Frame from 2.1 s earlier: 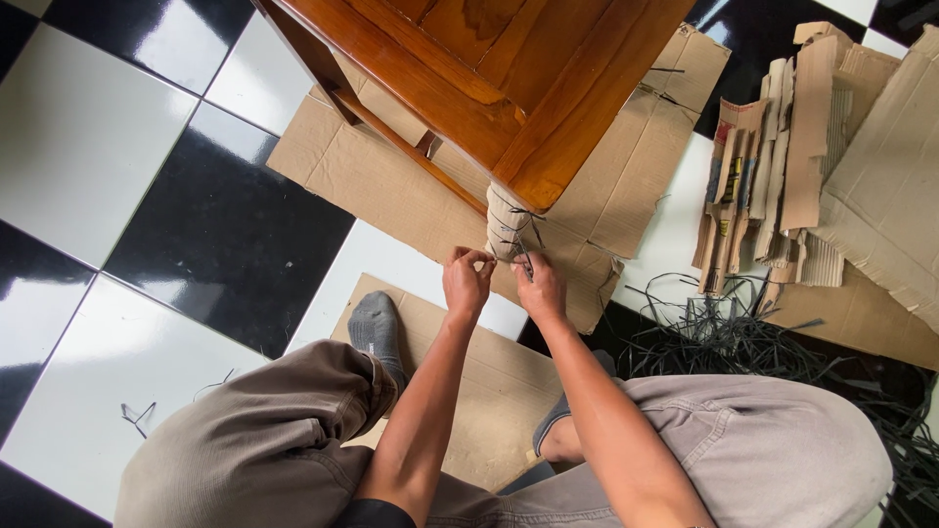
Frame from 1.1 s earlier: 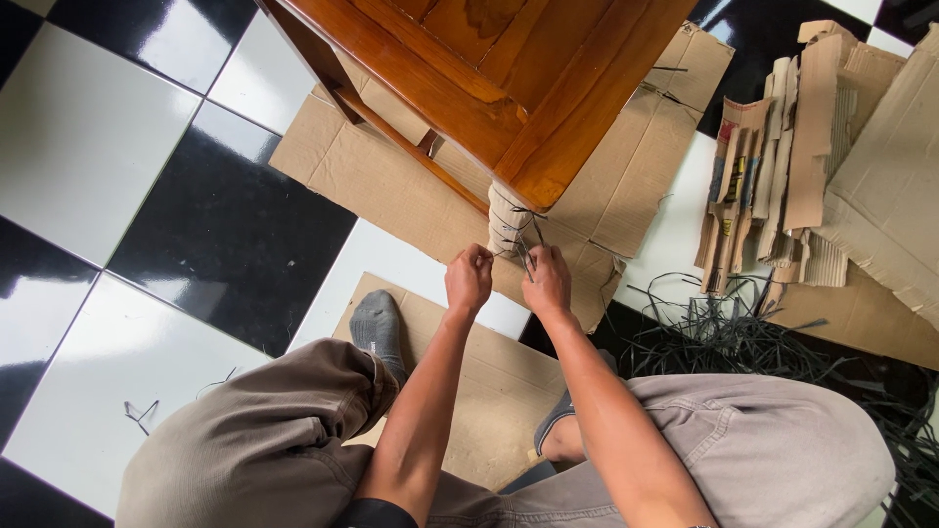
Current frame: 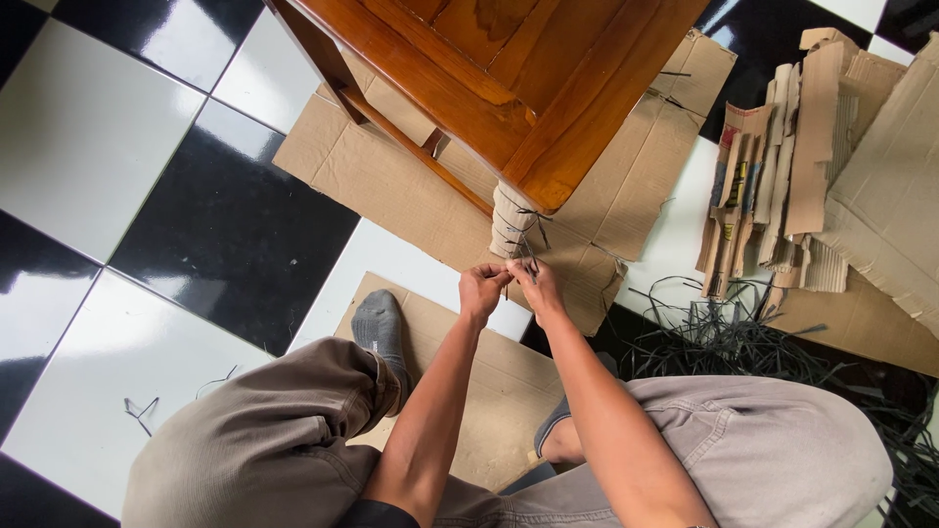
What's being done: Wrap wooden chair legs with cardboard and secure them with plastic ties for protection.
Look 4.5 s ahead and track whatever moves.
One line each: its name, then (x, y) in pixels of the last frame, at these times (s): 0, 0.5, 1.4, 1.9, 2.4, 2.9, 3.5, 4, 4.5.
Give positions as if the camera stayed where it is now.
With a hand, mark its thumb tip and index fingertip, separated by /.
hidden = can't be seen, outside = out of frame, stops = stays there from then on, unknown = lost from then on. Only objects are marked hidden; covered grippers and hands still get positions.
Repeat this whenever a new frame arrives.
left hand: (513, 276)/(511, 272) (507, 279)/(506, 272) (485, 250)/(505, 257) (503, 262)/(506, 268) stops

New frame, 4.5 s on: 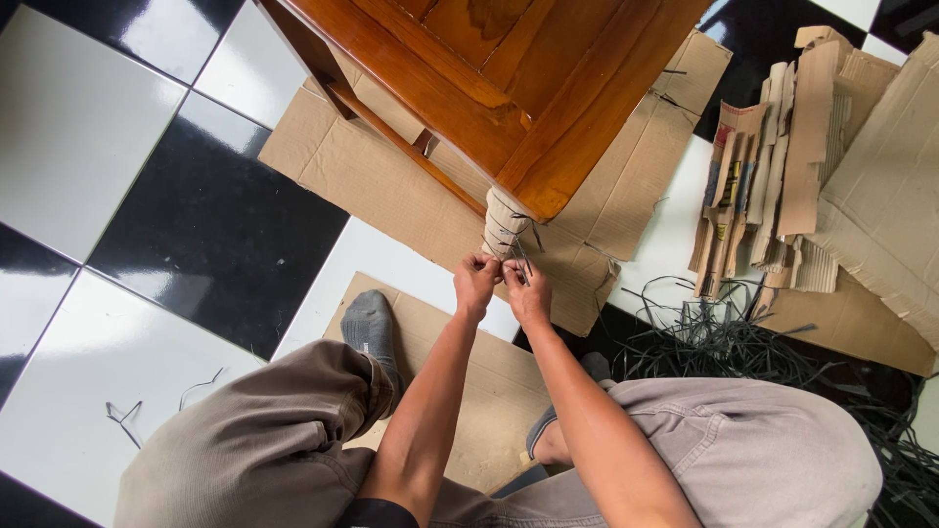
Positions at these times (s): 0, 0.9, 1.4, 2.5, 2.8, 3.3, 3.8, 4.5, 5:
right hand: (505, 271)/(504, 266) (507, 272)/(499, 260) (512, 272)/(501, 263) (514, 266)/(517, 261) (512, 269)/(515, 265) (512, 274)/(511, 269) (510, 281)/(508, 279) (504, 281)/(499, 280) (499, 281)/(494, 283)

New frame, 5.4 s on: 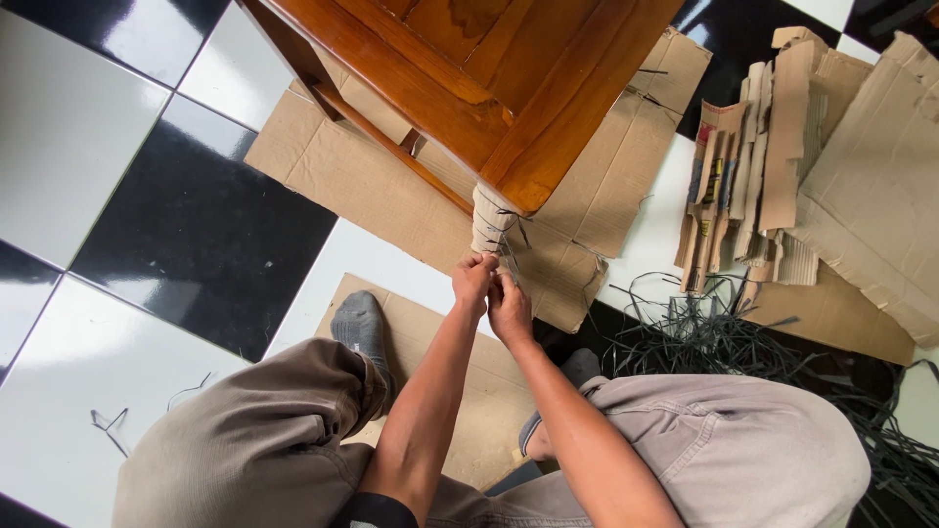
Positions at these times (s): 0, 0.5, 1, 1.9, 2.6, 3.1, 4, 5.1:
left hand: (495, 259)/(494, 262) (495, 259)/(494, 261) (491, 258)/(489, 257) (468, 256)/(469, 255) (480, 281)/(483, 282) (488, 288)/(488, 288) (485, 259)/(484, 262) (475, 265)/(490, 254)
right hand: (491, 285)/(491, 286) (491, 288)/(491, 288) (492, 289)/(492, 289) (492, 290)/(490, 291) (486, 288)/(483, 282) (492, 281)/(491, 279) (504, 268)/(505, 269) (515, 254)/(518, 255)

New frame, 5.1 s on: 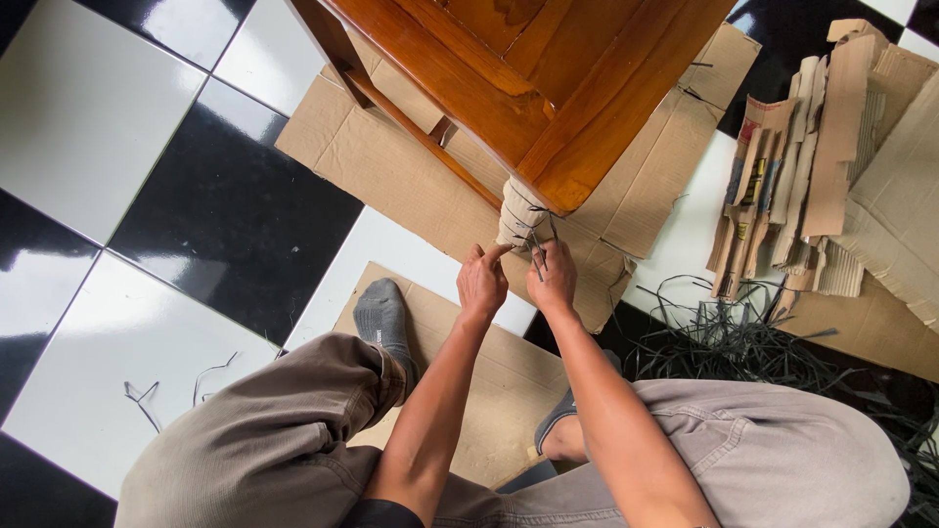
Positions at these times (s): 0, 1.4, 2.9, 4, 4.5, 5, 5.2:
left hand: (494, 261)/(510, 251) (498, 259)/(517, 249) (511, 246)/(511, 252) stops
right hand: (535, 251)/(539, 253) (522, 253)/(520, 244) stops

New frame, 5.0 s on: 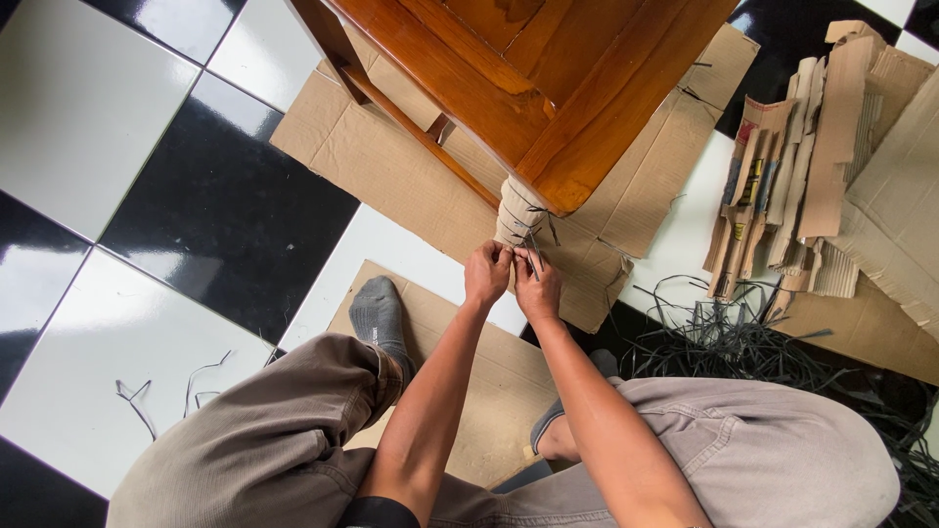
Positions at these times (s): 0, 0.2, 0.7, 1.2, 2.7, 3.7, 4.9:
varnished wooden chair: (515, 72) (515, 72) (515, 72) (515, 72) (515, 72) (515, 72) (498, 4)
black plastic tie: (515, 251) (515, 251) (513, 250) (516, 248) (513, 245) (514, 285) (514, 285)
left hand: (509, 253)/(511, 258) (510, 254)/(512, 257) (504, 258)/(506, 248) (508, 256)/(510, 250) (493, 242)/(492, 241) (482, 263)/(483, 258) (368, 56)/(401, 56)
right hand: (520, 259)/(514, 253) (520, 259)/(514, 253) (517, 257)/(515, 253) (516, 257)/(515, 255) (528, 261)/(531, 262) (499, 287)/(503, 289) (601, 162)/(608, 108)

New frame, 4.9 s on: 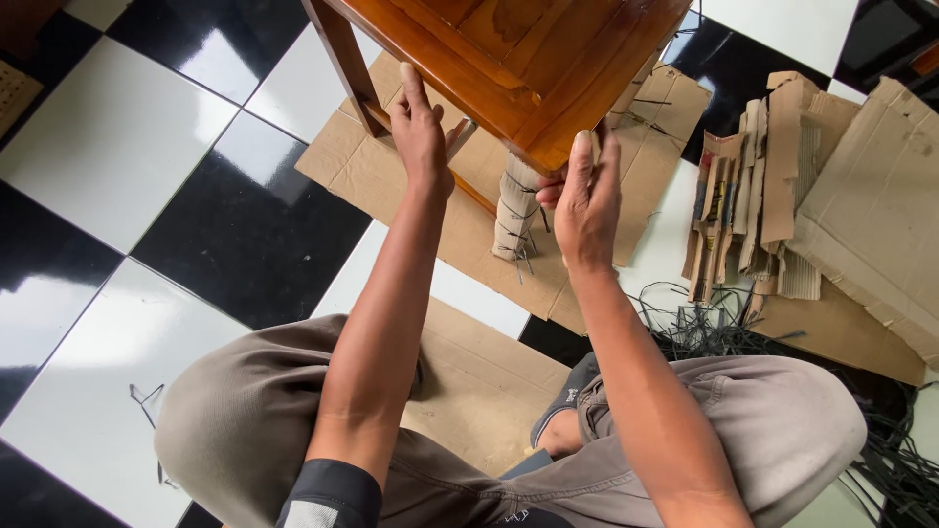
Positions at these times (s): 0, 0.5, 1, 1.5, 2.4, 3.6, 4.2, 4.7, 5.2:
varnished wooden chair: (502, 48) (506, 36) (495, 17) outside (440, 47) (452, 84) stops
folded cardboard strip: (712, 230) (712, 230) (712, 230) (712, 230) (712, 230) (681, 246) (600, 285) (496, 329) (481, 287)
left hand: (408, 78)/(427, 87) (399, 35)/(420, 37) (414, 23)/(431, 25) (458, 62)/(458, 72) (518, 149)/(480, 167) (505, 333)/(502, 330) (509, 302)/(502, 300) (496, 283)/(509, 294) (460, 286)/(458, 277)
right hand: (584, 143)/(588, 112) (547, 158)/(608, 118) (586, 132)/(628, 86) (627, 133)/(666, 89) (721, 118)/(716, 97) (652, 304)/(647, 305) (518, 330)/(523, 331) (484, 428)/(483, 422) (505, 319)/(516, 293)

